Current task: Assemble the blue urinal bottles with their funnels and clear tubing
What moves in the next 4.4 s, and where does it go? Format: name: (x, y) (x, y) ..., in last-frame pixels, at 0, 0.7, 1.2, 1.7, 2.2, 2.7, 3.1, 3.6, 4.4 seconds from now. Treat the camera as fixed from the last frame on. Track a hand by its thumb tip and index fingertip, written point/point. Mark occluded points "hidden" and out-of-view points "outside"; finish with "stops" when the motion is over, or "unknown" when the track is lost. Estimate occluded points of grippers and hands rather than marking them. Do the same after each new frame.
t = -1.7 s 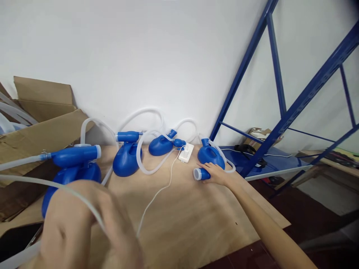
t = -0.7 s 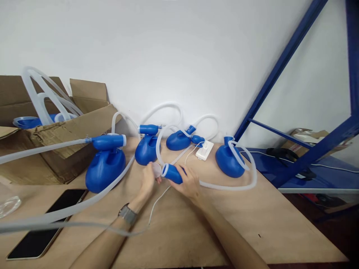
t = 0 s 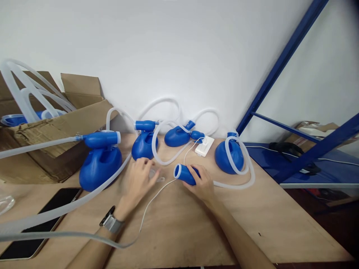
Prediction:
blue funnel with hook: (187, 174) (183, 183) (211, 166) (217, 162) (229, 187) (250, 235) (249, 238) (246, 240) (242, 239)
blue urinal bottle: (229, 156) (229, 156) (229, 156) (232, 152) (229, 162) (226, 191) (220, 195) (217, 194) (215, 197)
clear corrugated tube: (252, 178) (250, 171) (260, 167) (264, 163) (234, 145) (222, 153) (218, 152) stops
translucent lid with strap: (153, 173) (132, 176) stops
white plastic ring: (178, 171) (171, 184) hidden hidden hidden (131, 170) stops
white plastic ring: hidden hidden hidden hidden hidden (195, 159) (186, 164) (183, 167) (177, 172)
left hand: (158, 171)/(155, 169) (172, 190)/(166, 197) (148, 171)/(148, 171) (154, 175)/(155, 171) (140, 175)/(147, 171) (160, 176)/(166, 173) (184, 176)/(186, 162) (176, 172)/(192, 159) (173, 161)/(189, 166)
right hand: (185, 177)/(184, 164) (184, 188)/(179, 175) (206, 170)/(212, 156) (228, 150)/(231, 149) (236, 161)/(234, 151) (231, 183)/(224, 170) (222, 184)/(215, 171) (220, 184)/(212, 171) (220, 185)/(210, 173)

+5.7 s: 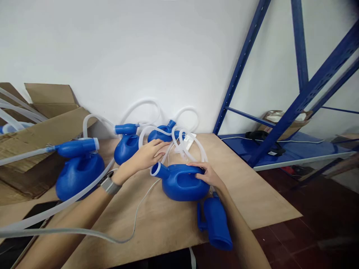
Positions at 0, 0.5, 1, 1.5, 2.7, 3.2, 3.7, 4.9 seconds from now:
blue funnel with hook: (217, 223) (212, 218) (216, 216) (212, 206) (197, 207) (145, 236) (137, 234) (129, 185)
blue urinal bottle: (185, 182) (185, 183) (188, 183) (194, 174) stops
clear corrugated tube: (188, 140) (187, 141) (187, 141) (187, 141) (199, 150) (186, 153) (188, 153) (199, 150)
white plastic ring: (155, 169) (157, 168) (143, 176) hidden (111, 192) (111, 192) (111, 192) hidden
left hand: (163, 153)/(170, 146) (164, 166)/(154, 175) (147, 170)/(137, 182) unknown
right hand: (195, 175)/(187, 165) (195, 175)/(186, 165) (198, 173)/(192, 165) (207, 171)/(204, 157) (207, 190)/(203, 174) (155, 224)/(156, 198) (141, 224)/(147, 201) (140, 192)/(155, 177)

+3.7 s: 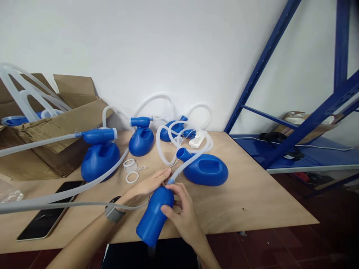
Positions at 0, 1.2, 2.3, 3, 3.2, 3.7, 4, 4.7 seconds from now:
blue funnel with hook: (155, 216) (147, 172) (149, 171) (147, 171) (136, 170) (134, 178) (137, 179) (138, 180)
clear corrugated tube: (205, 148) (214, 147) (229, 156) (232, 157) (234, 158) (244, 157) stops
right hand: (159, 208)/(163, 189) (155, 181)/(168, 169) (162, 179)/(171, 169) (169, 169)/(180, 167) (177, 168)/(186, 166) (202, 158)/(202, 156) (203, 157)/(199, 153) (200, 160)/(197, 156)

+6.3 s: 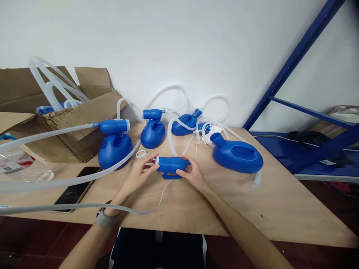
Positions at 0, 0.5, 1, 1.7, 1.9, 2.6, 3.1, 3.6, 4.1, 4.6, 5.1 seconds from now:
blue funnel with hook: (172, 166) (175, 169) (177, 170) (179, 165) (178, 164) (185, 167) (185, 167) (185, 167) (185, 167) (185, 167) (175, 164)
blue urinal bottle: (237, 156) (237, 156) (237, 156) (237, 156) (237, 156) (225, 160) (223, 162) (223, 163) (222, 162) (232, 158) (231, 157)
white plastic ring: (141, 154) (141, 154) (141, 154) (145, 154) (146, 153) (203, 145) (206, 149) (207, 149) (208, 144) (210, 141) (210, 140)
white plastic ring: (158, 162) (160, 165) (163, 169) (163, 166) (164, 163) stops
left hand: (158, 166)/(159, 156) (163, 169)/(162, 159) (165, 171)/(165, 163) (147, 157)/(147, 157) (148, 156)/(147, 157) (204, 151)/(203, 138) (214, 154)/(212, 140) (215, 156)/(216, 143) (222, 137)/(225, 143) (184, 155)/(182, 160) (155, 159)/(152, 153)
right hand: (175, 171)/(178, 158) (176, 173)/(176, 160) (176, 170)/(176, 161) (179, 165)/(185, 158) (180, 162)/(183, 156) (219, 153)/(228, 145) (214, 155)/(224, 148) (216, 157)/(226, 149) (216, 158)/(225, 150) (224, 149)/(233, 143) (176, 174)/(177, 154)

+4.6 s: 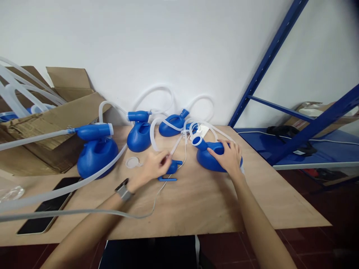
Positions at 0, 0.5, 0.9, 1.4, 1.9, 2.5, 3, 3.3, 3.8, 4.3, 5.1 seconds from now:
blue funnel with hook: (172, 168) (161, 167) (158, 168) (158, 171) (159, 170) (154, 171) (155, 170) (156, 170) (157, 170) (149, 162) (143, 161)
translucent lid with strap: (132, 163) (135, 162) (138, 159) (146, 169) (147, 170) (142, 170) (144, 168) (145, 169) (146, 173) (136, 165) (132, 163)
left hand: (170, 157)/(170, 162) (143, 163)/(140, 156) (143, 156)/(138, 161) (156, 175)/(153, 155) (157, 183)/(152, 154) (147, 166)/(153, 166) (150, 169)/(156, 168) (153, 173)/(158, 170) (154, 176)/(158, 171) (146, 163)/(145, 160) (142, 161)/(141, 158)
right hand: (210, 148)/(218, 141) (164, 177)/(166, 156) (162, 176)/(166, 161) (167, 169)/(163, 167) (165, 170)/(164, 165) (173, 161)/(165, 161) (157, 175)/(157, 164) (158, 175)/(156, 169) (160, 176)/(161, 177) (221, 159)/(219, 153) (233, 184)/(234, 180)

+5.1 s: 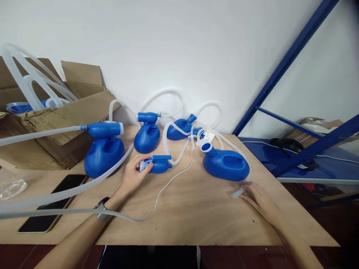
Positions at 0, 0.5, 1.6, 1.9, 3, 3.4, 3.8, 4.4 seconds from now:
blue funnel with hook: (157, 164) (158, 168) (159, 174) (162, 177) (155, 166) (158, 170) (161, 171) (158, 169)
clear corrugated tube: (236, 149) (244, 183) (237, 172) (236, 172) (241, 166) (244, 169) (244, 171) (245, 164)
translucent lid with strap: (142, 165) (140, 166) (139, 173) (141, 175) (137, 164) (140, 167) stops
left hand: (152, 163)/(150, 160) (150, 163)/(148, 161) (158, 177)/(147, 166) (162, 181)/(149, 170) (151, 161)/(146, 159) (155, 165)/(148, 162) stops
right hand: (241, 194)/(240, 189) (198, 181)/(194, 177) (178, 180)/(182, 179) (177, 181)/(180, 181) (192, 176)/(183, 175) (187, 177)/(179, 177) (182, 177)/(179, 185) (180, 176)/(176, 184)

